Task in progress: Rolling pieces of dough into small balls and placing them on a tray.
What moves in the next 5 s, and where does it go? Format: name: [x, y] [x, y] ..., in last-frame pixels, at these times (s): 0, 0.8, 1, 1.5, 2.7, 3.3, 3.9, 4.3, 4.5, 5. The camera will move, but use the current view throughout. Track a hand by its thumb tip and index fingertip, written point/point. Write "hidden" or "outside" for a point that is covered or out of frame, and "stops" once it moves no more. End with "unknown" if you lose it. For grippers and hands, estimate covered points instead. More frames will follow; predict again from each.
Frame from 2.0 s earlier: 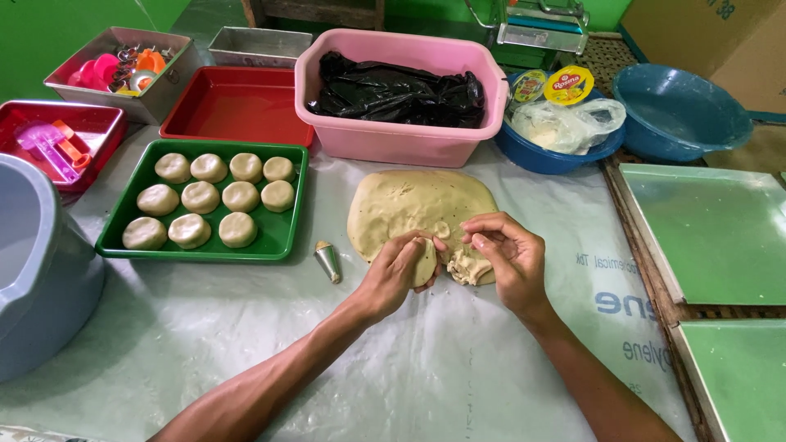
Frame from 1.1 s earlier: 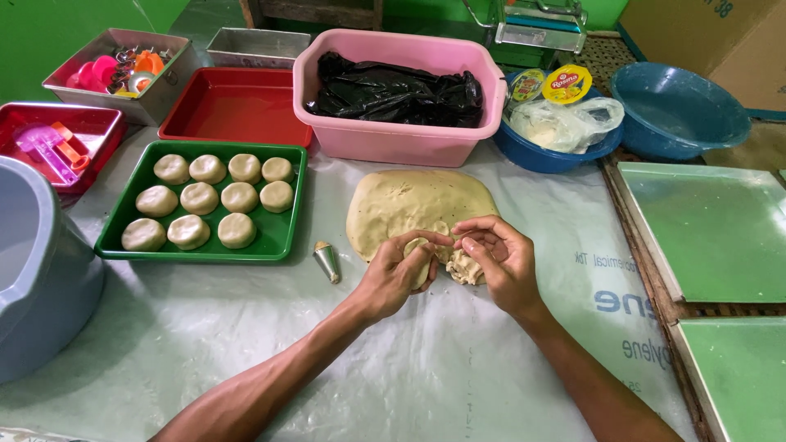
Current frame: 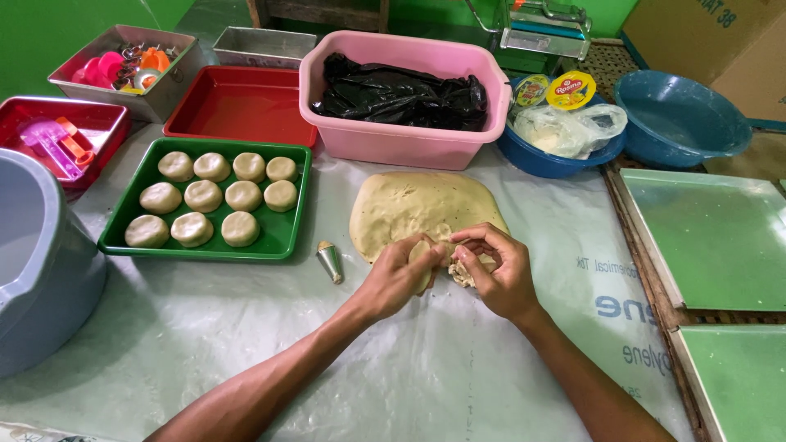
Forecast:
small piece of dough: [421, 262] [408, 259] [421, 257] [445, 277] [443, 249] [411, 254] [419, 256] [425, 258] [437, 260] [438, 263]
left hand: [439, 248]/[441, 270] [400, 213]/[439, 246] [385, 205]/[449, 228] [389, 232]/[448, 239] [414, 221]/[422, 214] [441, 238]/[445, 253] [412, 217]/[410, 285] [407, 204]/[436, 233] [406, 191]/[450, 223] [376, 170]/[436, 179]
right hand: [459, 249]/[453, 239] [459, 247]/[452, 240] [457, 250]/[455, 230] [415, 279]/[419, 247] [446, 261]/[436, 227] [433, 274]/[446, 206] [457, 254]/[436, 246] [438, 260]/[441, 220] [417, 265]/[420, 219] [423, 215]/[418, 254]

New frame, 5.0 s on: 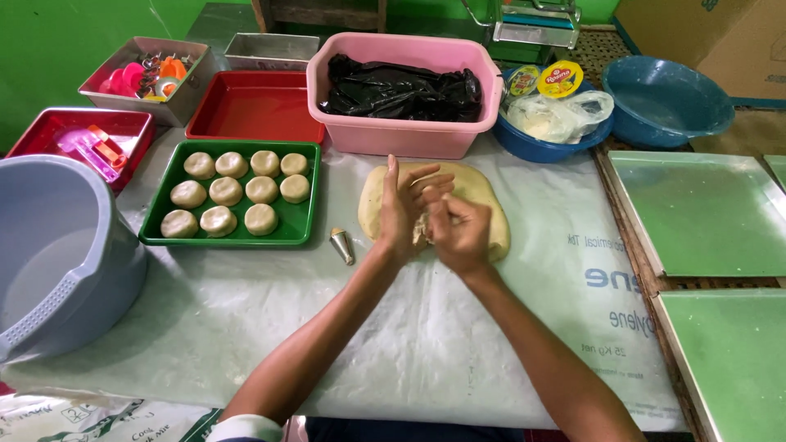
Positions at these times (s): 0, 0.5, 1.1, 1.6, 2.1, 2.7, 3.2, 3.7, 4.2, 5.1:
small piece of dough: [446, 236] [447, 237] [440, 230] [435, 224] [438, 231] [441, 242] [449, 241] [457, 241] [478, 244] [424, 244]
left hand: [388, 157]/[440, 164] [420, 211]/[442, 175] [403, 193]/[418, 161] [444, 193]/[451, 198] [417, 184]/[449, 199] [412, 206]/[435, 173] [373, 187]/[386, 146] [418, 239]/[422, 151] [484, 269]/[467, 178] [409, 221]/[401, 138]
right hand: [431, 194]/[428, 229] [454, 189]/[452, 156] [422, 216]/[425, 174] [482, 190]/[467, 180] [436, 204]/[421, 212] [455, 197]/[440, 149] [428, 219]/[419, 176] [484, 200]/[462, 155] [535, 187]/[502, 137] [457, 221]/[421, 192]

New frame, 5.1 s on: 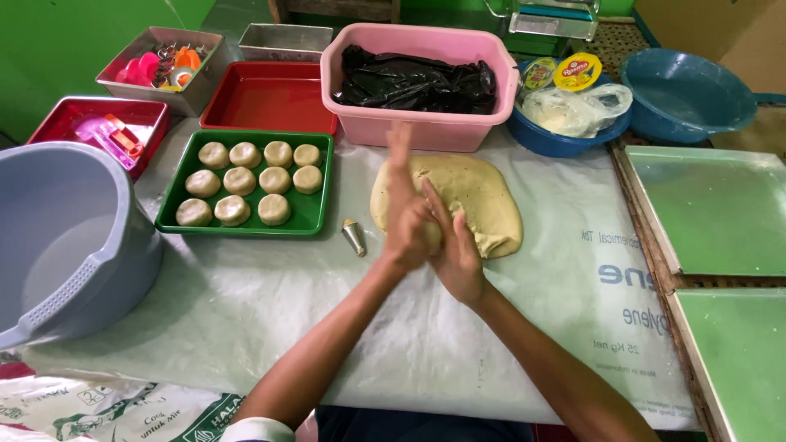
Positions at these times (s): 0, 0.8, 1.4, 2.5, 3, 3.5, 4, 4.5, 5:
small piece of dough: [431, 236] [431, 231] [431, 228] [417, 223] [443, 197] [449, 207] [453, 211] stops
left hand: [417, 211]/[410, 127] [442, 202]/[406, 141] [432, 200]/[405, 138] [388, 164]/[392, 162] [449, 195]/[431, 163] [456, 204]/[444, 169] [458, 227]/[439, 171] [456, 216]/[444, 180] [454, 217]/[437, 175]
right hand: [465, 213]/[429, 184] [478, 210]/[438, 165] [470, 208]/[436, 171] [405, 245]/[410, 202] [434, 220]/[442, 175] [433, 222]/[438, 190] [438, 225]/[431, 194] [433, 228]/[432, 200] [435, 233]/[429, 199]

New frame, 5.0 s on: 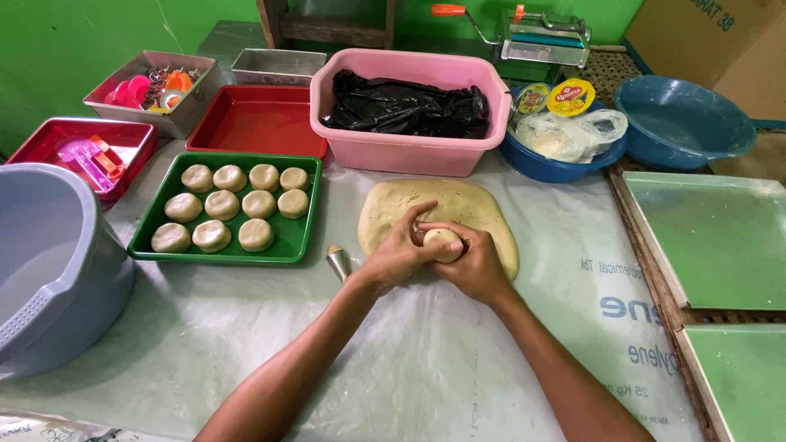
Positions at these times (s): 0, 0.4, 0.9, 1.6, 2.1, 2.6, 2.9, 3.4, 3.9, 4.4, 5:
left hand: [446, 247]/[430, 204] [450, 256]/[429, 201] [445, 241]/[426, 197] [452, 257]/[432, 201] [446, 235]/[428, 200] [457, 260]/[436, 198] [456, 253]/[437, 206] [447, 243]/[424, 203] [447, 244]/[431, 206] [457, 254]/[432, 201] [457, 259]/[440, 198]

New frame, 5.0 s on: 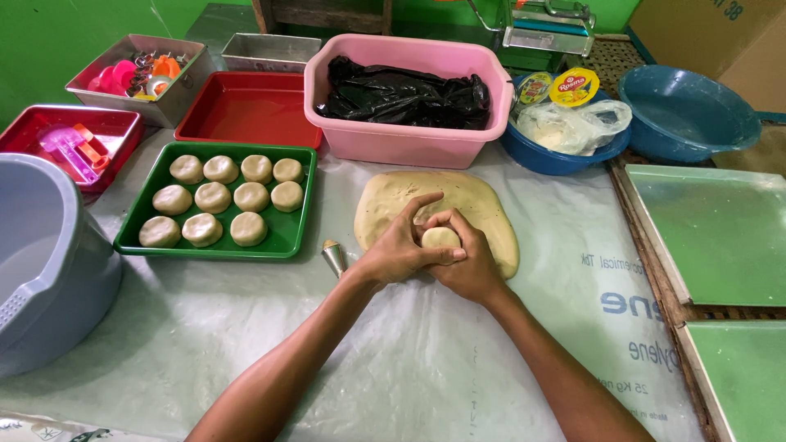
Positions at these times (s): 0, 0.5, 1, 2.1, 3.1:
small piece of dough: [441, 242] [450, 238] [444, 246] [439, 241] [434, 221]
left hand: [456, 254]/[438, 191] [457, 256]/[436, 197] [449, 235]/[430, 199] [450, 243]/[431, 200] [446, 214]/[444, 230]
right hand: [424, 255]/[424, 224] [432, 252]/[424, 220] [421, 262]/[421, 232] [418, 258]/[419, 229] [424, 242]/[437, 197]

